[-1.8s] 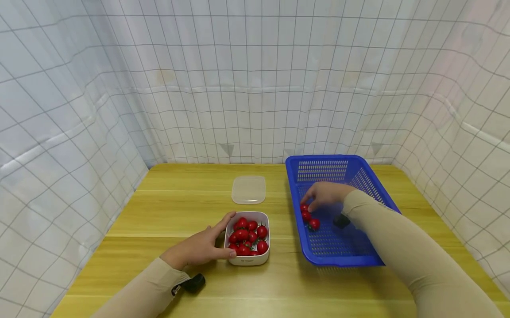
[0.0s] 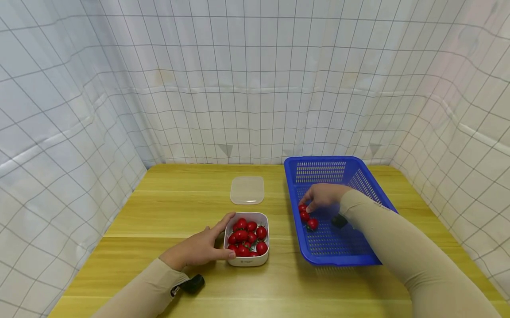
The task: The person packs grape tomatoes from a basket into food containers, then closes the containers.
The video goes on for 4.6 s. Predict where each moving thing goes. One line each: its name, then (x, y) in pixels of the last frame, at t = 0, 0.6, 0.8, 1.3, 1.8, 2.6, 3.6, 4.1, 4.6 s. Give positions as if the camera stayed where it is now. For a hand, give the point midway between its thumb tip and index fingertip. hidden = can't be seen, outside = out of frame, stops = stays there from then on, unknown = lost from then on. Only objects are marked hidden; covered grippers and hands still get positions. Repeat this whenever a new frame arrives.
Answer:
red grape tomato: (302, 208) (303, 208) (303, 208) (304, 193) (295, 185) (271, 200) (261, 213) (258, 217) (257, 220)
right hand: (294, 211) (294, 211) (295, 210) (295, 194) (286, 187) (262, 202) (253, 216) (250, 220) (248, 222)

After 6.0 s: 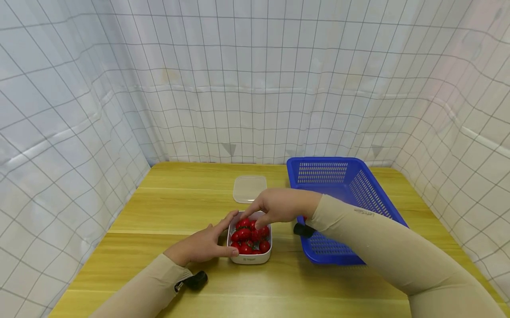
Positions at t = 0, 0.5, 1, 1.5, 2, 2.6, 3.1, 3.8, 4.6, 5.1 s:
right hand: (241, 224) (275, 194) (303, 206) (298, 214) (296, 215) (296, 216) (297, 216) (296, 215) (297, 216) (299, 210)

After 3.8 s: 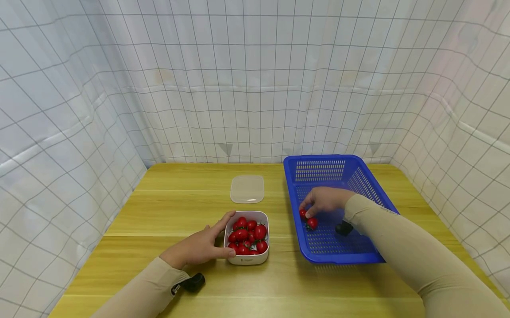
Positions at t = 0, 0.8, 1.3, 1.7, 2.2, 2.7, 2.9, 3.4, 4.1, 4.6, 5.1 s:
red grape tomato: (303, 214) (303, 214) (305, 208) (302, 195) (289, 182) (266, 198) (261, 205) (256, 213) (255, 218) (253, 222) (254, 242)
right hand: (294, 215) (295, 216) (296, 209) (293, 196) (280, 184) (258, 200) (252, 207) (247, 216) (246, 220) (245, 222) (244, 226)

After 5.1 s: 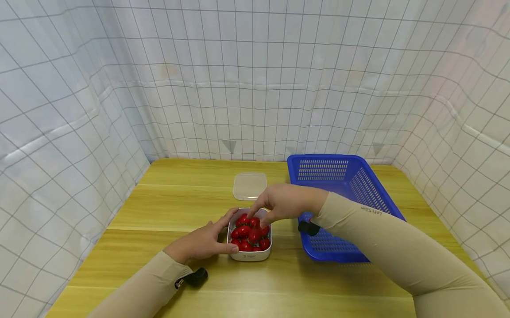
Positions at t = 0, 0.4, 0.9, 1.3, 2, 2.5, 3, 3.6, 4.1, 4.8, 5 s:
right hand: (247, 223) (250, 215) (295, 194) (306, 210) (305, 222) stops

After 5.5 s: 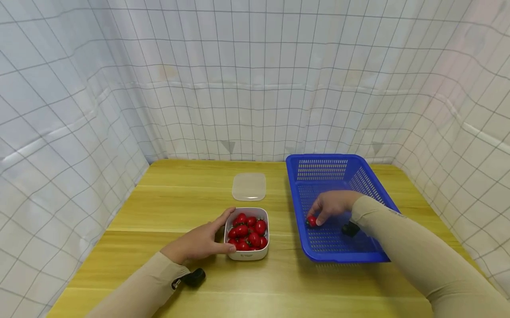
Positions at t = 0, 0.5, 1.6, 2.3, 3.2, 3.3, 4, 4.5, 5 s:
red grape tomato: (312, 220) (315, 205) (259, 209) (250, 215) (247, 216) (247, 217) (241, 229) stops
left hand: (228, 226) (226, 225) (226, 224) (226, 224) (226, 224) (226, 224) (226, 224) (225, 223) (216, 191)
right hand: (304, 223) (306, 206) (249, 214) (240, 217) (238, 218) (237, 218) (236, 216) (236, 194) (243, 175)

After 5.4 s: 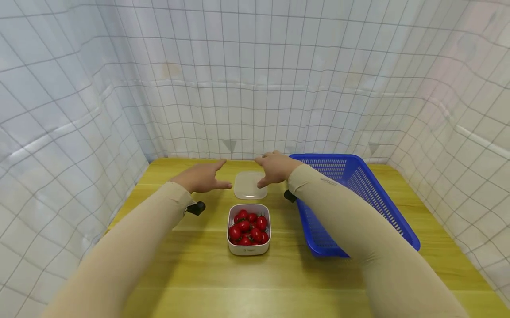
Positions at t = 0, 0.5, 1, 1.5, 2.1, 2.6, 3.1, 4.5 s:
left hand: (222, 172) (229, 174) (231, 178) (233, 183) (227, 186) stops
right hand: (247, 173) (249, 176) (251, 180) (254, 186) (250, 186) (250, 185) (250, 191) (249, 186)

